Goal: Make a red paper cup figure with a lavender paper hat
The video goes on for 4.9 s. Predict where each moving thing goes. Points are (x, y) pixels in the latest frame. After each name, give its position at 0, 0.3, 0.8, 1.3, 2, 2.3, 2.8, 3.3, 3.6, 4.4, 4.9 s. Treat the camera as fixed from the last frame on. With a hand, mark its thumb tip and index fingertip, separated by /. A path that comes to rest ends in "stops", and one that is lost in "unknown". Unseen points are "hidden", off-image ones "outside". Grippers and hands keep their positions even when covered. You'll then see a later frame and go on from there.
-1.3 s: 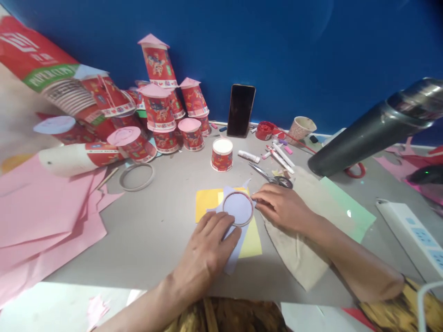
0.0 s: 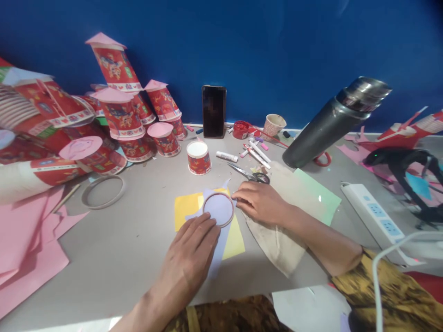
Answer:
white marker with red tip: (260, 159) (260, 159) (260, 159) (256, 153) (240, 194) (231, 198) (226, 199) (226, 203) (222, 197) (211, 204) (220, 214)
right hand: (236, 203)/(232, 201) (234, 203)/(231, 201) (249, 176)/(246, 180) (256, 159)/(259, 158) (240, 197)/(240, 195) (226, 202)/(228, 200) (220, 200)/(224, 203) (218, 199)/(228, 206) (218, 197)/(223, 198) (212, 202)/(216, 201) (215, 218)/(213, 218)

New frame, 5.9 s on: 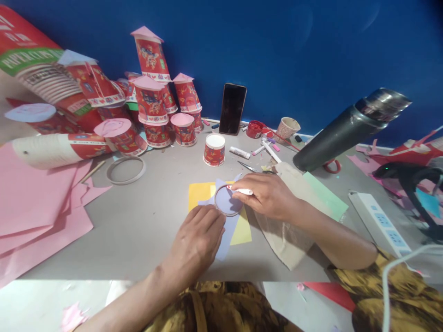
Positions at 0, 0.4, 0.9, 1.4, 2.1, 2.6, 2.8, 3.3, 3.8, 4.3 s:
thin tape ring with red inner side: (228, 200) (228, 201) (229, 200) (237, 198) (193, 173) (164, 177) stops
white marker with red tip: (239, 190) (236, 192) (231, 184) (270, 170) (286, 165) (287, 148) (280, 148) (284, 153) stops
lavender paper sheet: (226, 221) (226, 221) (226, 221) (226, 221) (226, 221) (226, 221) (226, 221) (225, 217) (230, 208) (249, 154)
black-handled scissors: (257, 171) (257, 171) (257, 171) (257, 171) (257, 171) (257, 171) (257, 171) (257, 171) (263, 173) (280, 162)
left hand: (223, 225)/(229, 223) (222, 225)/(229, 224) (222, 226)/(230, 223) (224, 215)/(226, 207) (197, 181)/(175, 142) (168, 181)/(147, 151) unknown
right hand: (233, 193)/(232, 191) (231, 191)/(240, 193) (224, 180)/(227, 189) (266, 179)/(266, 176) (272, 175)/(269, 166) (283, 156)/(277, 152) (274, 154)/(270, 151) (273, 162)/(270, 165) (269, 177)/(269, 179) (287, 166)/(264, 170)

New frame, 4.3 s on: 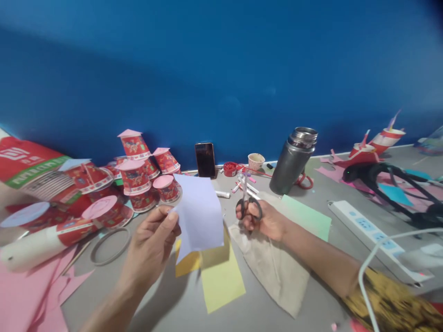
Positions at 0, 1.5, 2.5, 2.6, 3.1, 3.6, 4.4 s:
lavender paper sheet: (199, 214) (209, 247) (202, 244) (203, 243) (203, 243) (202, 242) (197, 241)
black-handled scissors: (246, 201) (241, 211) (232, 238) stops
left hand: (181, 212)/(176, 219) (203, 229)/(198, 226) (197, 227)/(194, 227) (197, 227)/(194, 228) (196, 228)/(194, 226) (197, 228)/(193, 227) (193, 225)/(189, 226)
right hand: (249, 205)/(239, 210) (241, 216)/(235, 228) (233, 252)/(234, 254) (231, 253)/(233, 254) (227, 259)/(235, 255) (227, 260)/(236, 255) (228, 260)/(237, 258)

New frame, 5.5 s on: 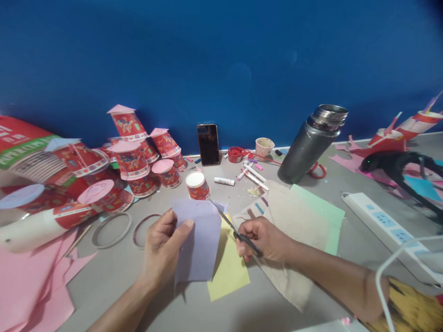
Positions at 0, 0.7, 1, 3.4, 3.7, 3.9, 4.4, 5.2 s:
lavender paper sheet: (197, 240) (193, 241) (189, 241) hidden hidden (183, 261) stops
black-handled scissors: (237, 232) (237, 234) (237, 235) (236, 240) stops
right hand: (233, 258)/(242, 249) (232, 258)/(244, 251) (232, 259)/(244, 253) (234, 266)/(244, 257) (235, 272)/(244, 257) stops

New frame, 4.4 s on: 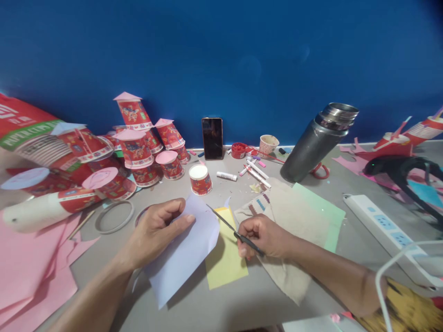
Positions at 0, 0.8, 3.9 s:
lavender paper sheet: (184, 249) (183, 249) (156, 235)
left hand: (194, 215)/(186, 228) (194, 216)/(183, 228) (197, 224)/(204, 229)
right hand: (234, 264)/(243, 250) (236, 265)/(243, 250) (238, 254)/(240, 249)

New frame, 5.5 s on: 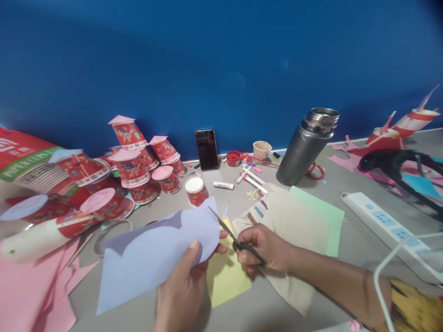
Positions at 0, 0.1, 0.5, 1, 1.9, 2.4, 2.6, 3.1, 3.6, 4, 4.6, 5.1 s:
lavender paper sheet: (161, 251) (161, 249) (161, 245) (158, 244) (160, 241) (160, 241) (159, 241) (158, 239) (149, 240) (151, 240) (153, 239) (160, 233)
black-handled scissors: (236, 241) (236, 240) (237, 241) (237, 243) (238, 243) (238, 243) (238, 243) (238, 246) (238, 249) stops
left hand: (201, 243)/(201, 234) (200, 243)/(203, 234) (199, 236)/(204, 235) (197, 238)/(198, 220) (201, 243)/(205, 224) (203, 243)/(208, 225) (201, 244)/(208, 224) (188, 236)/(202, 224) (188, 240)/(204, 233) (190, 249)/(206, 250) (188, 250)/(203, 248) (181, 241)/(172, 233)
right hand: (235, 269)/(242, 259) (235, 268)/(243, 259) (234, 266)/(244, 259) (236, 273)/(246, 261) (239, 272)/(245, 261) (237, 270)/(247, 261) (238, 271)/(247, 260) (238, 273)/(246, 264) (239, 278)/(248, 267) (238, 282)/(246, 269) stops

